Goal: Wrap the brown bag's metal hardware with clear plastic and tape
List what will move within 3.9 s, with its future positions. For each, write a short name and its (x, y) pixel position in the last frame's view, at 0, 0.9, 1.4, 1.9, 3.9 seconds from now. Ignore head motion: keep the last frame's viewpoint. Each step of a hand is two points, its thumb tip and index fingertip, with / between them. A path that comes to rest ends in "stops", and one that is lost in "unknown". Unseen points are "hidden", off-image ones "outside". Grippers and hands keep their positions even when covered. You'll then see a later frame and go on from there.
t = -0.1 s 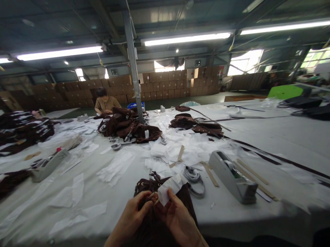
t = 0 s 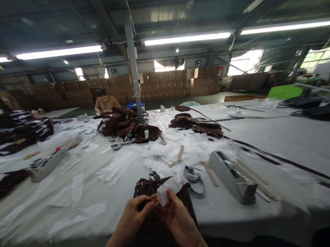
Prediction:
brown fringed bag: (157, 221) (156, 221) (155, 207) (151, 202) (143, 189)
clear plastic sleeve: (171, 188) (165, 188) (159, 177) (155, 173) (141, 159)
left hand: (154, 201)/(156, 202) (152, 196)/(154, 202) (150, 185)/(156, 175) (151, 180)/(149, 165) (143, 172)/(144, 166)
right hand: (168, 188)/(161, 190) (162, 189)/(158, 192) (163, 173)/(158, 176) (157, 172)/(152, 175) unknown

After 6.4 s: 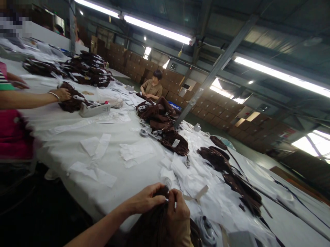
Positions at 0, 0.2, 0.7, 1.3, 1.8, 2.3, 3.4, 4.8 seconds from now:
brown fringed bag: (153, 230) (154, 226) (153, 225) (154, 223) (147, 222) (159, 221) (161, 226) (185, 232)
clear plastic sleeve: (169, 190) (166, 191) (167, 183) (165, 186) (159, 182) (165, 191) (171, 194) (182, 190)
left hand: (163, 197)/(167, 195) (157, 193)/(160, 193) (172, 188)/(172, 193) (162, 186)/(159, 193) (157, 183)/(156, 183) (162, 198)/(160, 193) (158, 190)/(153, 196) unknown
right hand: (171, 194)/(169, 194) (171, 191)/(169, 193) (170, 187)/(168, 191) (167, 185)/(165, 188) (156, 196)/(152, 196) (174, 182)/(171, 184) (181, 192)/(179, 188) (213, 196)/(205, 199)

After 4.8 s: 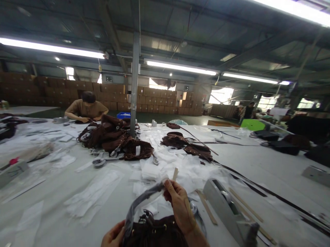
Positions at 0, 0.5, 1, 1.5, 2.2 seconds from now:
brown fringed bag: (157, 235) outside outside outside outside
clear plastic sleeve: (143, 197) (147, 196) (150, 196) (151, 205) (159, 196)
right hand: (166, 180)/(164, 186) (169, 173)/(168, 177) (168, 172)/(167, 178) (168, 178)/(167, 186) (171, 178)/(166, 182)

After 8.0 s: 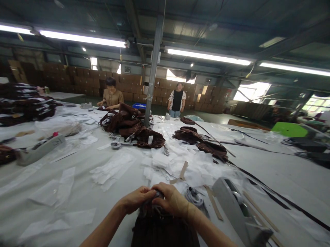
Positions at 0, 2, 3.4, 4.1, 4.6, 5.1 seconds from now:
brown fringed bag: (164, 231) (163, 230) (167, 240) (165, 246) outside (161, 245)
clear plastic sleeve: (157, 195) (152, 204) (149, 193) (146, 194) (149, 194) (152, 196)
tan cardboard strip: (214, 204) (214, 204) (210, 195) (196, 190) (156, 200) (155, 202)
left hand: (157, 191)/(156, 202) (147, 200)/(147, 202) (148, 193)/(149, 191) (145, 191)/(146, 195) (149, 193)/(149, 197) (150, 195)/(150, 198)
right hand: (155, 201)/(151, 192) (152, 213)/(151, 200) (208, 199)/(211, 202) (194, 196)/(190, 199) (155, 195)/(152, 203) (155, 197)/(151, 200)

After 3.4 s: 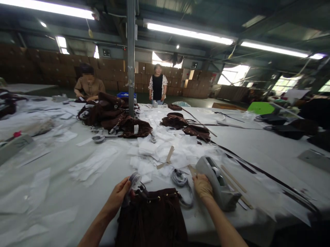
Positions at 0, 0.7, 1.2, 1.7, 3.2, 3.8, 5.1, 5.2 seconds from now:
brown fringed bag: (152, 220) (151, 225) (147, 228) (145, 226) (140, 221) stops
clear plastic sleeve: (134, 181) (131, 183) (133, 182) (135, 184) (140, 185) (141, 183) (136, 183) (138, 183)
tan cardboard strip: (193, 172) (177, 171) (139, 187) (137, 189) (132, 181) (131, 181) stops
left hand: (132, 181)/(135, 179) (129, 181)/(132, 183) (132, 182)/(134, 185) (133, 184)/(134, 186) (138, 186)/(135, 180) (137, 183)/(136, 185) stops
right hand: (192, 176)/(194, 178) (176, 176)/(174, 179) (138, 182)/(137, 190) (138, 185)/(135, 188) (138, 190)/(137, 189) (138, 186)/(136, 189) (140, 185)/(139, 185) (140, 184)/(140, 184)

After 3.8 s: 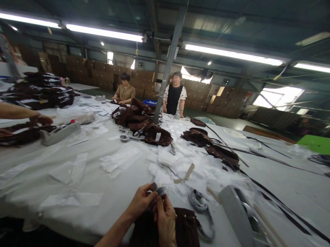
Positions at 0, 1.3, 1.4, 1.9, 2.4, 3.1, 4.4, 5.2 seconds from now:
brown fringed bag: (157, 231) (158, 233) (158, 233) (154, 233) (152, 232) (151, 230) (150, 233) (152, 233)
clear plastic sleeve: (161, 192) (157, 191) (159, 191) (156, 189) (160, 197) (157, 195) (155, 198) (160, 200)
tan cardboard strip: (154, 187) (152, 186) (152, 187) (155, 192) (160, 191) (156, 184) (157, 183) (158, 189)
left hand: (159, 192)/(156, 193) (157, 189)/(155, 191) (158, 189)/(155, 191) (156, 187)/(155, 184) (160, 198)/(159, 192) (157, 195)/(160, 190) (162, 184)/(156, 190) (159, 201)/(159, 193)
right hand: (158, 195)/(155, 197) (161, 195)/(158, 194) (162, 194)/(159, 193) (155, 205)/(157, 193) (161, 192)/(161, 196) (161, 196)/(157, 189) (161, 197)/(155, 193) (161, 189)/(159, 181)

